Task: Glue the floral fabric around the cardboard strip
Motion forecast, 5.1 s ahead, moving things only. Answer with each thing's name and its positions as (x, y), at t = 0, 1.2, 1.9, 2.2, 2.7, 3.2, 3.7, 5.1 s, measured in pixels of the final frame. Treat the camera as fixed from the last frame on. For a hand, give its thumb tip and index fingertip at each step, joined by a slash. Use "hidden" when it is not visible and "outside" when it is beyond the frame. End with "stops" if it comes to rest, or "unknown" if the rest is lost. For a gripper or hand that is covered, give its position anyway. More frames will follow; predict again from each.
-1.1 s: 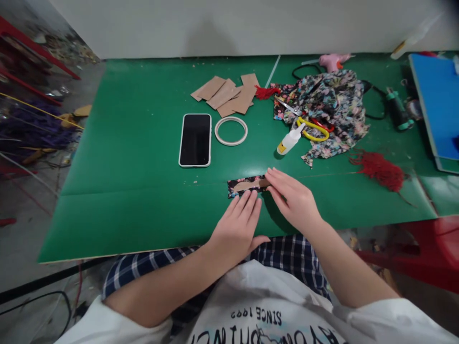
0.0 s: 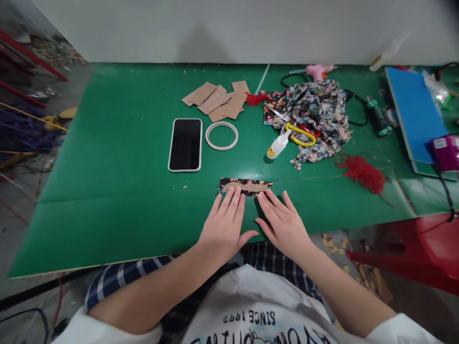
white glue bottle with yellow label: (278, 145) (278, 145) (278, 145) (278, 146) (284, 161) (266, 188) (253, 194) (251, 196)
left hand: (257, 230)/(244, 196) (234, 201)/(236, 185) (230, 191)/(227, 189) (231, 195)/(239, 190) (236, 198)/(240, 192) (237, 197)/(238, 196) stops
right hand: (259, 220)/(255, 198) (281, 184)/(281, 185) (276, 155)/(284, 137) (270, 156)/(272, 144) (283, 162)/(284, 152) (257, 186)/(264, 189) (234, 201)/(248, 196) (241, 200)/(246, 195)

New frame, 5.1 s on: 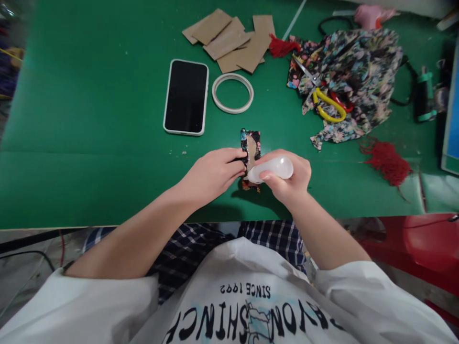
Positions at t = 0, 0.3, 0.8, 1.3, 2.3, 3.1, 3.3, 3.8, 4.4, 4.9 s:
white glue bottle with yellow label: (271, 170) (267, 171) (321, 147) (293, 163) (286, 178) (305, 175) (318, 173) (293, 160) (291, 160) (284, 160)
right hand: (254, 174)/(258, 170) (250, 177)/(257, 174) (332, 143)/(316, 127) (288, 156)/(276, 161) (273, 170)/(273, 172) (307, 162)/(290, 168) (337, 156)/(312, 163) (307, 151)/(292, 138) (297, 154)/(285, 138) (301, 152)/(286, 141)

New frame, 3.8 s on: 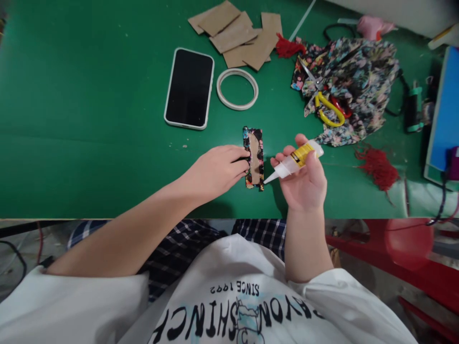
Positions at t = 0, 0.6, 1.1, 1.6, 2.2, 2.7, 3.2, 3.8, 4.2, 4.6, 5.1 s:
white glue bottle with yellow label: (297, 160) (295, 160) (289, 160) (292, 164) (294, 166) (292, 170) (278, 181) (274, 183) stops
left hand: (247, 172)/(247, 169) (247, 172)/(247, 169) (247, 172)/(247, 169) (248, 171)/(248, 169) (248, 171)/(248, 170) (247, 170)/(248, 170) (244, 163)/(248, 161) (241, 165)/(246, 162) stops
right hand: (310, 152)/(295, 139) (301, 154)/(288, 138) (304, 153)/(290, 141) (301, 159)/(290, 148) (289, 169)/(288, 152) (290, 175)/(280, 147) (273, 195)/(257, 161) (267, 195)/(253, 162) stops

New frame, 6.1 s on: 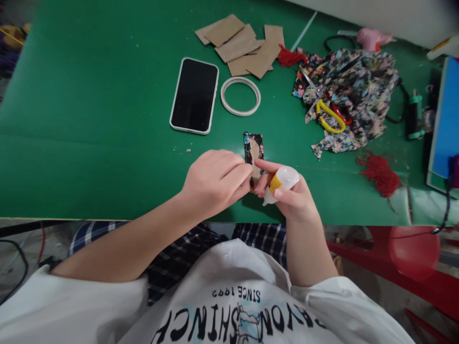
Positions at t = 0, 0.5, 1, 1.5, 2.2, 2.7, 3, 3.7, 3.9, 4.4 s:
white glue bottle with yellow label: (280, 183) (274, 184) (271, 187) (268, 192) (273, 190) (269, 192) (266, 194) (267, 193) (271, 192) (279, 187)
left hand: (245, 173)/(247, 176) (243, 167)/(244, 167) (244, 166)/(246, 166) (242, 168)/(244, 172) (242, 171)/(244, 177) (244, 167)/(246, 171) (244, 168)/(245, 172) (242, 169)/(243, 174) stops
right hand: (272, 195)/(260, 163) (260, 197)/(255, 163) (252, 201)/(253, 164) (250, 206)/(250, 166) (254, 203)/(254, 164) (250, 206)/(252, 164) (249, 204)/(250, 164) (250, 203)/(250, 164) (251, 206)/(254, 165) (261, 200)/(258, 164)

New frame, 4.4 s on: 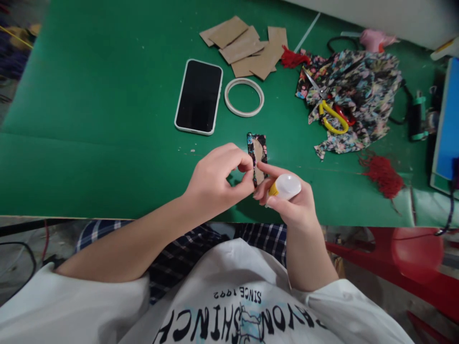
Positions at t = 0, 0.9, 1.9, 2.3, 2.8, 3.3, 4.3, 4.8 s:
left hand: (245, 173)/(248, 177) (254, 170)/(258, 165) (252, 171)/(256, 173) (251, 171)/(256, 174) (251, 169)/(255, 172) (253, 168)/(253, 167) (245, 166)/(248, 171) (247, 166)/(250, 171)
right hand: (265, 201)/(263, 165) (267, 202)/(261, 165) (272, 204)/(262, 165) (277, 202)/(266, 164) (285, 198)/(270, 163) (274, 204)/(265, 165) (267, 207)/(262, 169) (265, 208)/(259, 170)

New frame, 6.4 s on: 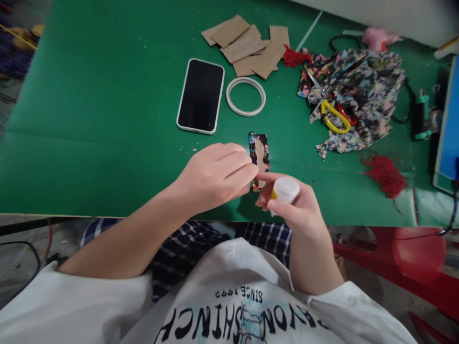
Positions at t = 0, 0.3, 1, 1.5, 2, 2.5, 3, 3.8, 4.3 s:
white glue bottle with yellow label: (283, 192) (284, 192) (293, 189) (294, 194) (293, 190) (292, 191) (292, 191) (294, 193) (304, 189)
left hand: (252, 175)/(247, 179) (249, 170)/(251, 172) (232, 132)/(230, 158) (243, 142)/(236, 159) (248, 160)/(235, 158) (243, 152)/(230, 155) (242, 152)/(239, 153) (228, 159)/(225, 158) (234, 168)/(219, 158)
right hand: (266, 205)/(260, 175) (267, 202)/(261, 175) (293, 177)/(274, 166) (296, 188)/(273, 170) (289, 186)/(274, 170) (289, 187)/(273, 171) (288, 186)/(272, 170) (291, 186)/(275, 172) (297, 181)/(287, 168)

